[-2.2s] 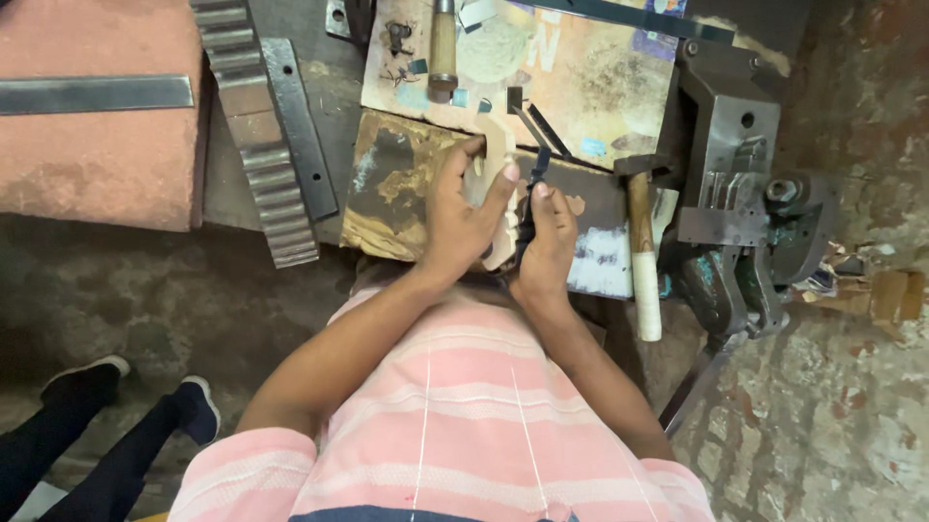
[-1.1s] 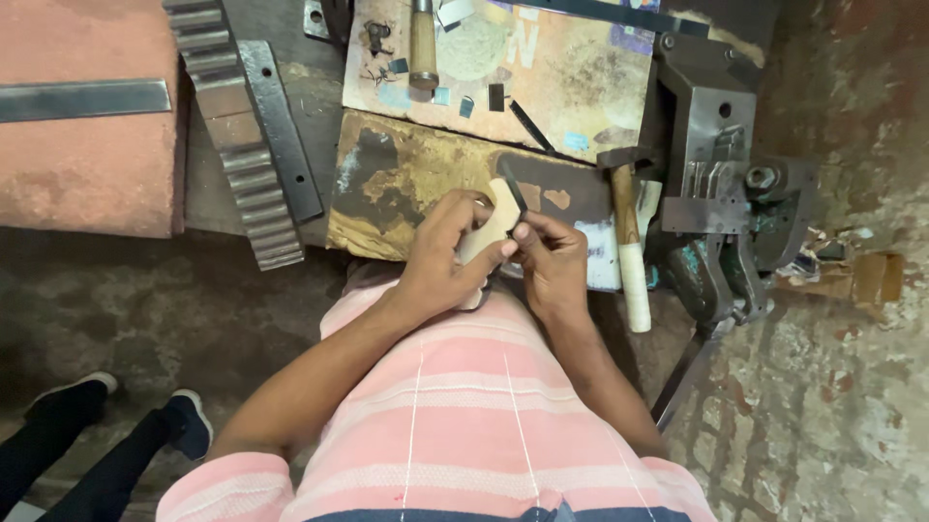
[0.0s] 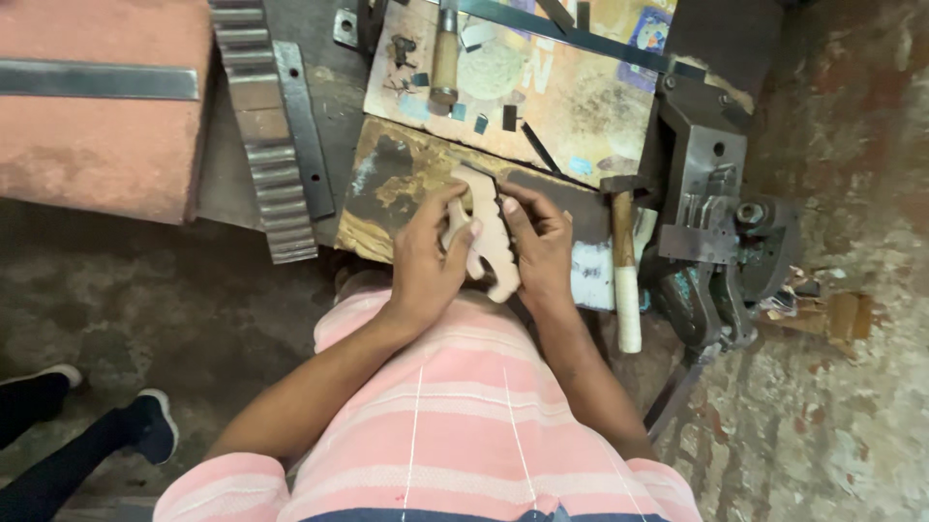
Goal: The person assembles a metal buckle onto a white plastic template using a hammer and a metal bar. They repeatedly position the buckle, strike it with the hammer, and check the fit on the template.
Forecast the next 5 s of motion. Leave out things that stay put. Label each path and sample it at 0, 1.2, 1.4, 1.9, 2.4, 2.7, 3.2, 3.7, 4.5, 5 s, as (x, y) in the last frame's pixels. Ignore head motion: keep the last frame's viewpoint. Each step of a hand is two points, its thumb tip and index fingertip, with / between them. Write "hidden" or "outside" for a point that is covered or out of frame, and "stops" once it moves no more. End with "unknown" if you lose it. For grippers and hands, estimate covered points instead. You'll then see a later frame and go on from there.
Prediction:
pale cut-out template: (488, 232) (494, 257) (494, 253) (491, 256) (498, 260) (498, 262) (501, 273) (501, 280) (539, 269) (538, 267)
bent dark metal strip buckle: (505, 220) (503, 222) (500, 219) (497, 221) (504, 225) (509, 231) (502, 240) stops
left hand: (477, 229)/(464, 195) (473, 241)/(470, 207) (481, 243)/(473, 205) (483, 250)/(475, 216) (470, 250)/(468, 215) (453, 240)/(458, 206) (471, 264)/(476, 226) (489, 267)/(485, 231) (526, 256)/(519, 214) (530, 256)/(518, 210)
right hand: (508, 204)/(502, 190) (476, 318)/(523, 223) (487, 277)/(525, 217) (492, 281)/(521, 222) (502, 308)/(547, 232) (513, 314)/(566, 251) (473, 311)/(536, 238) (472, 316)/(521, 239) (582, 264)/(529, 233) (584, 269)/(526, 231)

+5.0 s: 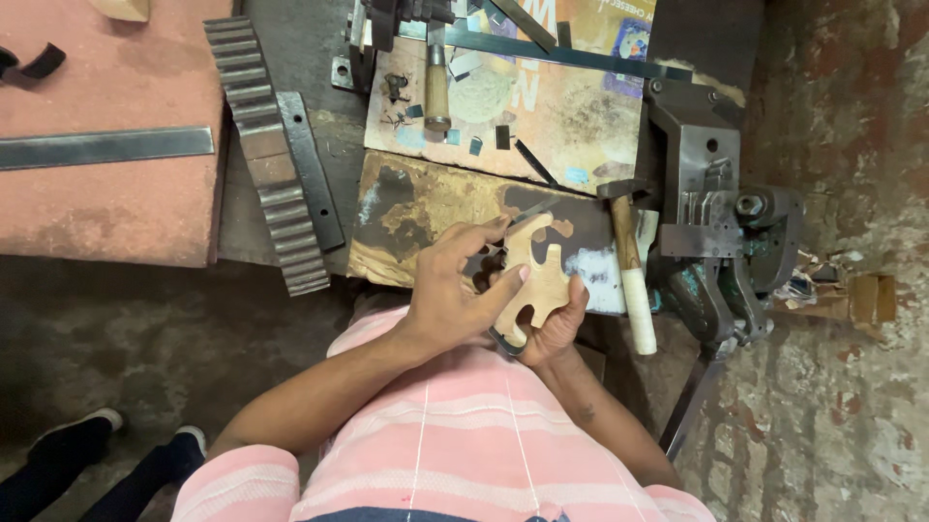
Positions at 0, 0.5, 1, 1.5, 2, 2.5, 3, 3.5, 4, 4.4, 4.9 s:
pale cut-out template: (534, 280) (501, 273) (484, 276) (480, 262) (477, 266) (485, 260) (485, 263) (485, 254) (494, 251) (496, 239) (460, 231)
bent dark metal strip buckle: (498, 261) (511, 241) (496, 238) (485, 233) (487, 245) (500, 237) (487, 236) (482, 227) (497, 228) (503, 224) (437, 255)
left hand: (520, 272)/(505, 228) (477, 267)/(481, 228) (475, 257)/(471, 225) (459, 250)/(457, 217) (457, 244)/(466, 224) (470, 280)/(483, 221) (466, 283)/(476, 204) (464, 259)/(457, 220) (463, 250)/(474, 208) (494, 277)/(504, 253) (457, 262)/(451, 235)
right hand: (582, 277)/(524, 244) (473, 310)/(521, 248) (463, 298)/(514, 249) (480, 293)/(510, 232) (510, 260)/(521, 248) (518, 261)/(530, 248) (479, 295)/(504, 230) (482, 279)/(495, 227) (493, 274)/(515, 221) (538, 243)/(540, 243) (467, 307)/(471, 288)

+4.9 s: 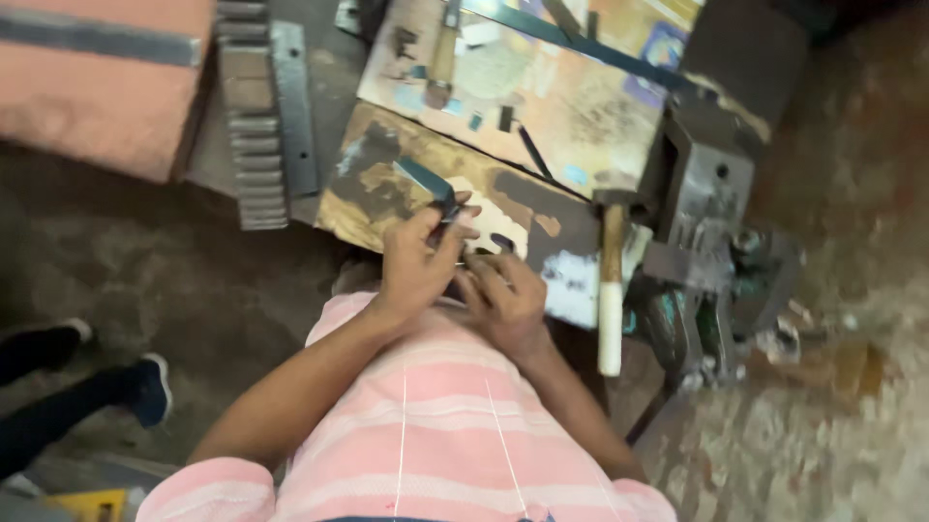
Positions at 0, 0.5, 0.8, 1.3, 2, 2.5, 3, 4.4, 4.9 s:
bent dark metal strip buckle: (450, 215) (278, 207) (267, 191) (246, 181) (243, 162) (246, 173) (245, 179) (170, 177) (280, 199)
hammer with white-wrapped handle: (611, 277) (634, 244) (493, 261) (294, 261) (260, 237) (284, 225) (291, 219) (539, 306) (374, 390)
left hand: (470, 227)/(470, 198) (290, 218)/(295, 209) (274, 210)/(273, 217) (249, 207)/(253, 214) (249, 202)/(256, 210) (253, 200)/(261, 211) (253, 200)/(263, 212) (206, 203)/(160, 141) (299, 222)/(258, 126)
right hand: (466, 278)/(476, 258) (618, 234)/(645, 232) (469, 258)/(494, 238) (269, 253)/(303, 246) (248, 238)/(275, 210) (272, 231)/(283, 206) (279, 224)/(309, 203) (477, 289)/(498, 292) (311, 409)/(351, 375)

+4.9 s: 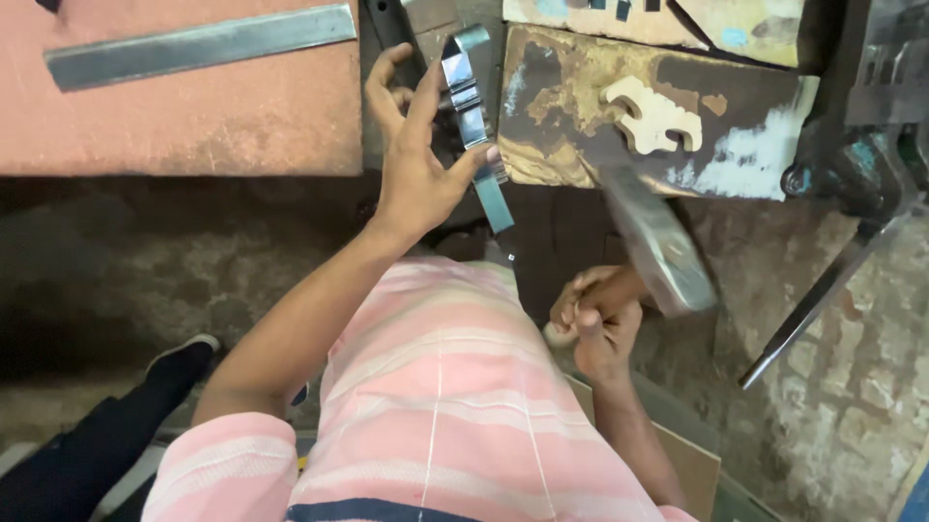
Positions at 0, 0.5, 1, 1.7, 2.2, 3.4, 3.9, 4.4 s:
bent dark metal strip buckle: (475, 133) (492, 116) (499, 123) (488, 116) (489, 113) (686, 139) (680, 83) (662, 87)
hammer with white-wrapped handle: (624, 287) (575, 270) (570, 270) (553, 277) (561, 275) (725, 173) stops
left hand: (492, 154)/(445, 57) (514, 138)/(459, 43) (518, 144)/(468, 55) (511, 141)/(461, 46) (507, 141)/(458, 50) (653, 129)/(664, 114) (645, 90)/(650, 29) (622, 96)/(629, 48)
right hand: (589, 317)/(581, 286) (569, 292)/(554, 283) (571, 291)/(559, 300) (554, 293)/(545, 300) (564, 283)/(554, 302) (716, 148)/(724, 125) (715, 122)/(720, 110) (706, 112)/(711, 100)

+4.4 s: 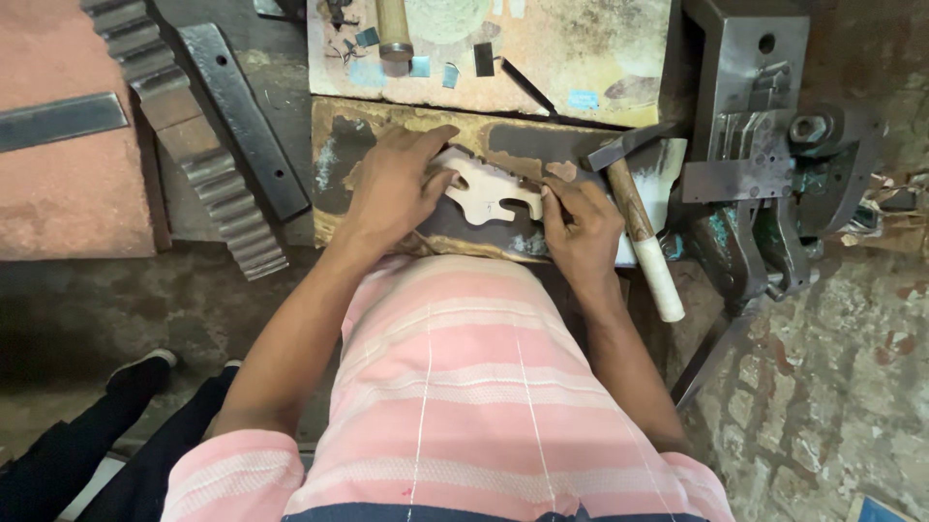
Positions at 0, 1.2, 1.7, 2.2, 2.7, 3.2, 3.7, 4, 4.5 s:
pale cut-out template: (483, 190) (483, 198) (455, 180) stops
bent dark metal strip buckle: (493, 167) (486, 172) (483, 174) (235, 302) (169, 280) (200, 276) (161, 254) (163, 245) (187, 268)
hammer with white-wrapped handle: (639, 229) (639, 229) (639, 229) (639, 229) (639, 229) (580, 217) (323, 233) (323, 226) (381, 203)
small thin black metal bar: (528, 87) (528, 87) (528, 87) (475, 99) (452, 151) (500, 153) stops
left hand: (450, 177)/(451, 131) (444, 169)/(452, 147) (449, 208)/(443, 172) (257, 288)/(257, 276) (190, 293)/(201, 280) (209, 289)/(211, 290) (185, 287)/(188, 285) (189, 282)/(192, 277) (198, 288)/(206, 290)
right hand: (547, 189)/(550, 178) (535, 203)/(544, 193) (541, 202)/(549, 194) (469, 126)/(475, 112) (451, 177)/(458, 162) (487, 214)/(497, 196) (223, 301)/(196, 266) (218, 293)/(202, 265) (244, 267)/(254, 252)

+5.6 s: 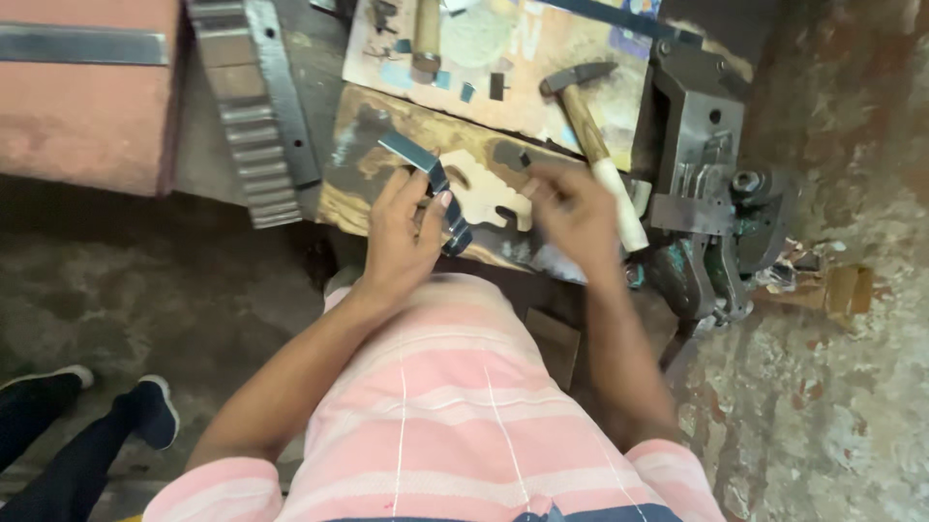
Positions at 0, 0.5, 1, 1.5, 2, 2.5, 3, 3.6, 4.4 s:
bent dark metal strip buckle: (441, 193) (505, 184) (515, 152) (510, 157) (509, 154) (509, 156) (522, 153) (248, 253) (224, 230)
hammer with white-wrapped handle: (598, 157) (598, 157) (598, 157) (598, 157) (598, 157) (598, 157) (598, 157) (583, 124) (299, 209)
left hand: (445, 202)/(443, 163) (507, 203)/(499, 172) (480, 172)/(489, 111) (487, 183)/(487, 134) (488, 176)/(487, 134) (481, 164)/(488, 135) (490, 167)/(482, 128) (264, 261)/(270, 249) (228, 245)/(236, 248)
right hand: (536, 195)/(540, 173) (524, 224)/(533, 200) (554, 188)/(552, 177) (544, 184)/(543, 174) (544, 180)/(541, 169) (543, 181)/(541, 169) (547, 175)/(549, 158) (557, 123)/(574, 115) (293, 238)/(277, 220)

